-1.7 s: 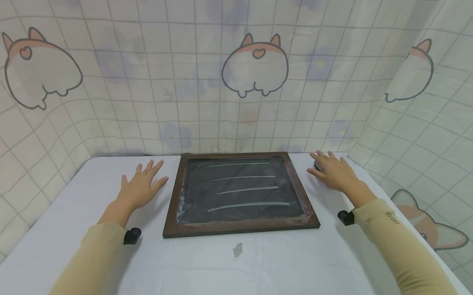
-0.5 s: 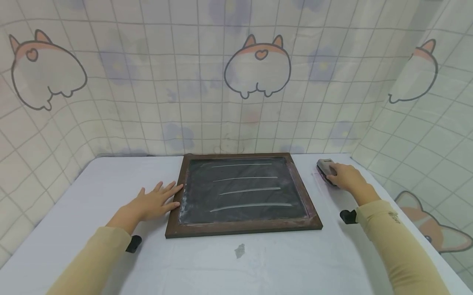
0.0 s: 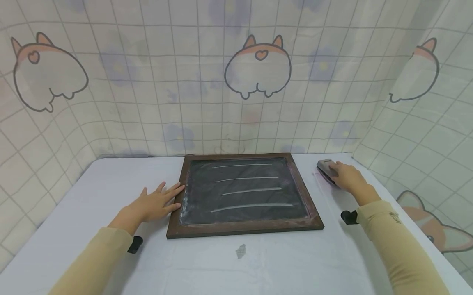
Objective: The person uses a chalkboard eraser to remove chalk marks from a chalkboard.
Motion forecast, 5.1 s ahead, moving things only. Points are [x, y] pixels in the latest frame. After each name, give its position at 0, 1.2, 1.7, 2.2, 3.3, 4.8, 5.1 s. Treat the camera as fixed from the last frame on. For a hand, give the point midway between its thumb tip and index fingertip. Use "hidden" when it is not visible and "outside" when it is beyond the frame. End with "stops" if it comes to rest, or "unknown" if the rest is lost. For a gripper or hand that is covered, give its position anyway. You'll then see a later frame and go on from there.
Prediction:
gray chalkboard eraser: [330, 172] [316, 170] [283, 190] [283, 199] [240, 203] [272, 196] [239, 200]
right hand: [327, 170] [315, 170] [286, 190] [287, 198] [244, 203] [275, 197] [243, 200]

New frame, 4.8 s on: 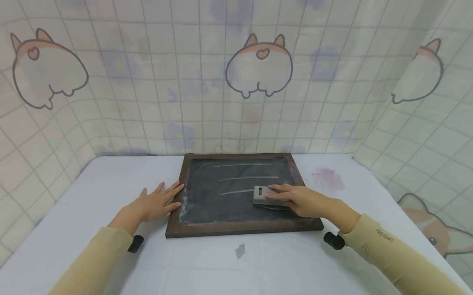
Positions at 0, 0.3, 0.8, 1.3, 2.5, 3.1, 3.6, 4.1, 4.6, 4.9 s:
gray chalkboard eraser: [272, 197] [239, 200] [234, 202] [282, 196] [229, 202] [282, 191] [232, 208] [265, 193] [276, 183] [240, 186]
right hand: [275, 197] [243, 200] [239, 201] [281, 196] [232, 202] [281, 192] [236, 208] [266, 192] [274, 183] [240, 187]

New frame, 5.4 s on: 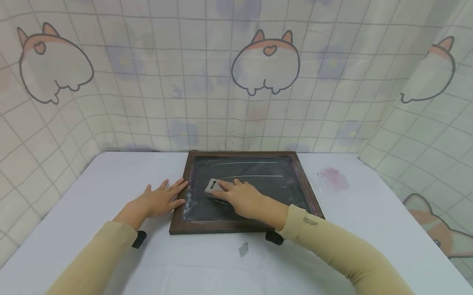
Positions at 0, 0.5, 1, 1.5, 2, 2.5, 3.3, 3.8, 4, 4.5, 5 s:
gray chalkboard eraser: [221, 192] [286, 179] [252, 182] [212, 200] [264, 184] [279, 182] [243, 194] [286, 180] [276, 179] [228, 200] [266, 183]
right hand: [224, 194] [283, 180] [252, 184] [216, 200] [263, 184] [277, 182] [245, 192] [284, 178] [275, 179] [232, 200] [267, 183]

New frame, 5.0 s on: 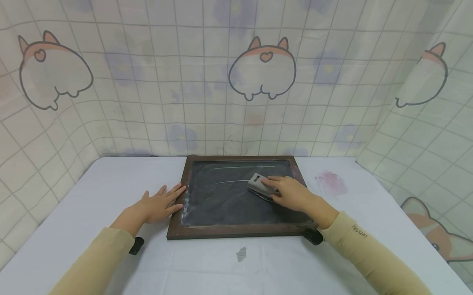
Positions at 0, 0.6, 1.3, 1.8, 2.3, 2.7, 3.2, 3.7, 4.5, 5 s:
gray chalkboard eraser: [264, 187] [249, 189] [229, 194] [285, 181] [275, 179] [251, 178] [219, 182] [253, 176] [249, 176] [210, 188]
right hand: [264, 187] [249, 189] [231, 194] [283, 181] [273, 179] [250, 179] [220, 183] [254, 176] [249, 177] [213, 187]

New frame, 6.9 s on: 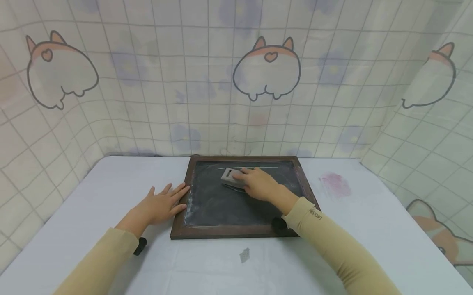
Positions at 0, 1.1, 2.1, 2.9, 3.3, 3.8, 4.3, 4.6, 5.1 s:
gray chalkboard eraser: [236, 179] [242, 185] [286, 167] [236, 166] [213, 170] [248, 165] [292, 167] [284, 166] [231, 166]
right hand: [238, 179] [245, 184] [284, 165] [235, 167] [215, 171] [247, 166] [290, 167] [281, 166] [231, 166]

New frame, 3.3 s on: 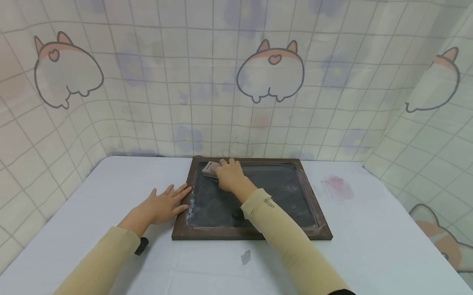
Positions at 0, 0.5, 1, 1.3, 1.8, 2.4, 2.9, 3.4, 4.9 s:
gray chalkboard eraser: [216, 171] [250, 167] [294, 169] [286, 169] [234, 167] [234, 169] [283, 168] [265, 179] [282, 183]
right hand: [217, 172] [249, 167] [293, 170] [284, 168] [234, 168] [236, 169] [282, 166] [263, 179] [281, 183]

